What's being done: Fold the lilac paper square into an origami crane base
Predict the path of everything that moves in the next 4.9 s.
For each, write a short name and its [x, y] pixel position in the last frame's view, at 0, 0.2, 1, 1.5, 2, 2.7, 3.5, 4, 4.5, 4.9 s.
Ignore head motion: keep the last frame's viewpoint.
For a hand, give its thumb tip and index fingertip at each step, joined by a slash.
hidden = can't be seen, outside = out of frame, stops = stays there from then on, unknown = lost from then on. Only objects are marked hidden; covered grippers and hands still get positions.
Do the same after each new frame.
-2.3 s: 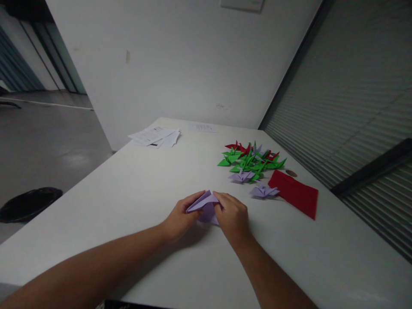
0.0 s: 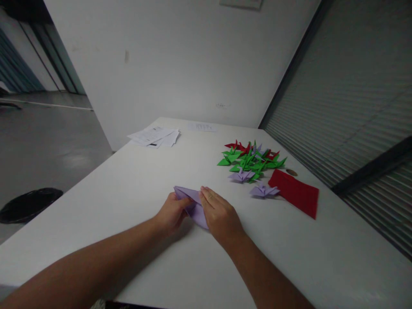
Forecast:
partly folded lilac paper: [194, 205] [195, 205] [191, 207] [195, 219] [198, 219] [200, 221] [200, 219] [199, 209] [201, 217] [201, 219]
left hand: [198, 201]/[199, 198] [198, 201]/[199, 198] [193, 196]/[193, 191] [197, 196]/[196, 195] [196, 194]/[194, 194] [194, 194]/[188, 196] [192, 210]/[193, 207] [192, 205]/[193, 194] [199, 212]/[197, 205] [198, 215]/[202, 204]
right hand: [205, 204]/[196, 193] [206, 204]/[196, 194] [194, 217]/[193, 197] [201, 203]/[201, 204] [202, 203]/[206, 212] [205, 205]/[207, 213] [205, 203]/[207, 209] [208, 205]/[208, 197] [209, 204]/[209, 204] [211, 199]/[212, 204]

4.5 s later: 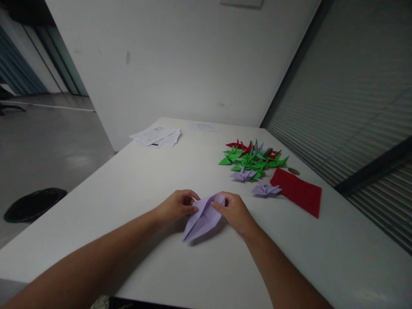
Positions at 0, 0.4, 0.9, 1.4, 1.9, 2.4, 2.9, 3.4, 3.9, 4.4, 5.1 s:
partly folded lilac paper: [203, 216] [204, 217] [204, 218] [204, 217] [204, 218] [205, 221] [205, 223] [205, 224] [203, 225] stops
left hand: [202, 211]/[200, 204] [201, 214]/[205, 203] [200, 215]/[206, 203] [199, 214]/[206, 204] [200, 213]/[207, 203] [200, 215]/[207, 205] [200, 217]/[208, 207] [199, 219]/[208, 209] [197, 221]/[205, 206] [195, 222]/[202, 211] [202, 217]/[203, 215]
right hand: [211, 203]/[211, 203] [214, 198]/[215, 203] [216, 194]/[217, 204] [219, 192]/[218, 202] [219, 196]/[221, 195] [220, 194]/[219, 195] [217, 195]/[219, 200] [217, 197]/[218, 201] [218, 197]/[220, 201] [221, 191]/[218, 202] [214, 206]/[215, 212]

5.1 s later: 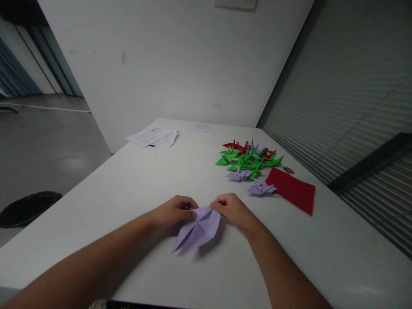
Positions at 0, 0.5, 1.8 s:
partly folded lilac paper: [199, 227] [198, 229] [198, 246]
left hand: [198, 217]/[199, 215] [202, 218]/[198, 213] [205, 226]/[200, 223]
right hand: [210, 205]/[212, 212] [209, 205]/[211, 212] [204, 217]/[204, 222]

